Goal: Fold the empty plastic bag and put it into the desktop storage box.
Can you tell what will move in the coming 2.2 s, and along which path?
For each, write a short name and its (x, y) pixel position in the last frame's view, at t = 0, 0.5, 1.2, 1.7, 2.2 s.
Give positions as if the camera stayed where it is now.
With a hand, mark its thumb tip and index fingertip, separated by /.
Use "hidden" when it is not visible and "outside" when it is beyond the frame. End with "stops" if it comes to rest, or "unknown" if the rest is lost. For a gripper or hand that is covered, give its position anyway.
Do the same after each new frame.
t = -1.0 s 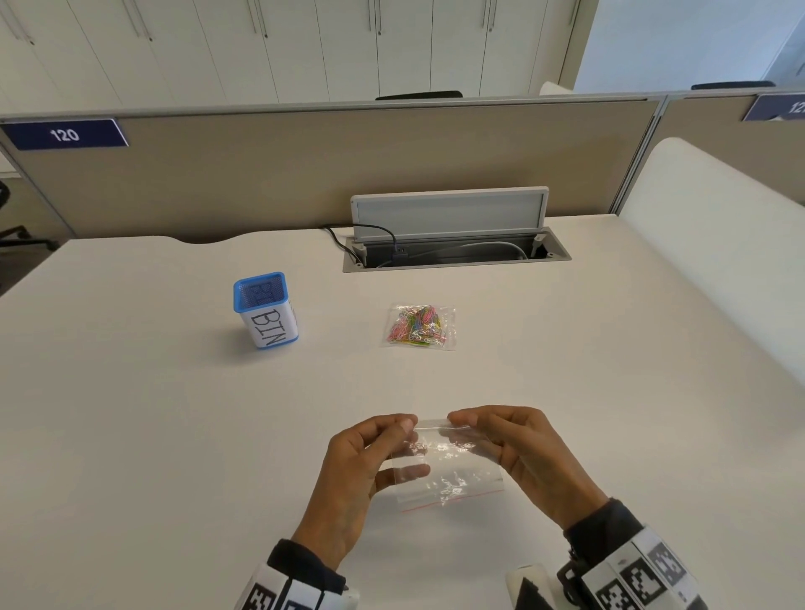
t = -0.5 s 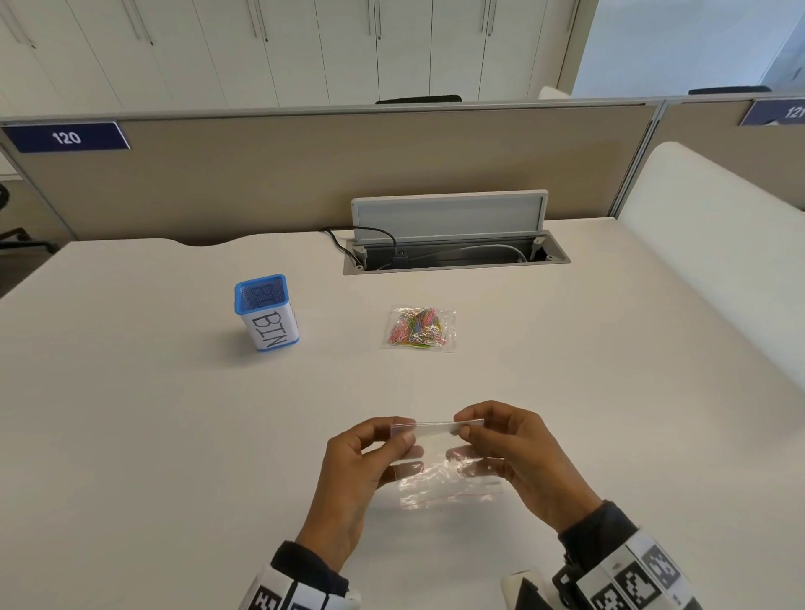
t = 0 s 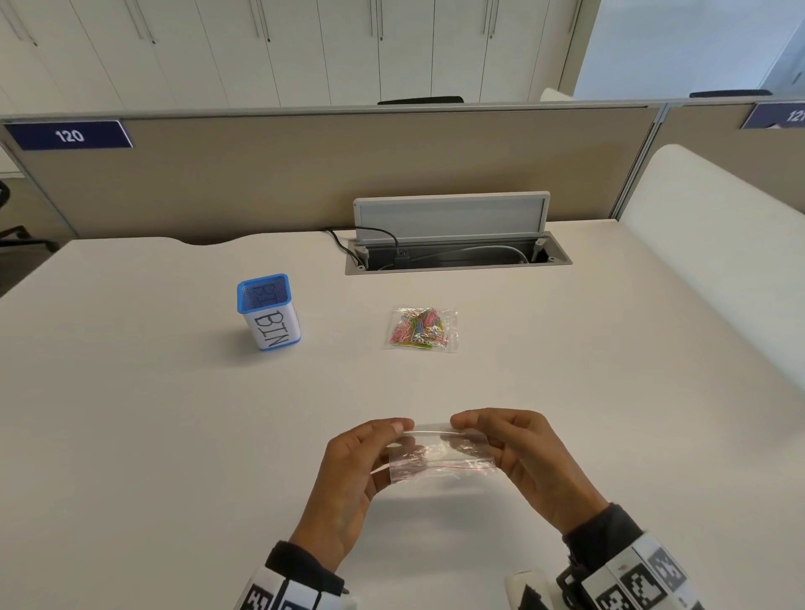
empty clear plastic zip bag: (439, 453) (427, 449) (421, 439) (419, 428) (344, 342)
left hand: (400, 431)/(415, 425) (398, 443)/(404, 423) (396, 446)/(394, 416) (389, 438)/(391, 423) (320, 420)/(317, 404)
right hand: (470, 423)/(453, 426) (452, 437)/(443, 426) (444, 446)/(436, 422) (445, 430)/(431, 425) (368, 335)/(368, 322)

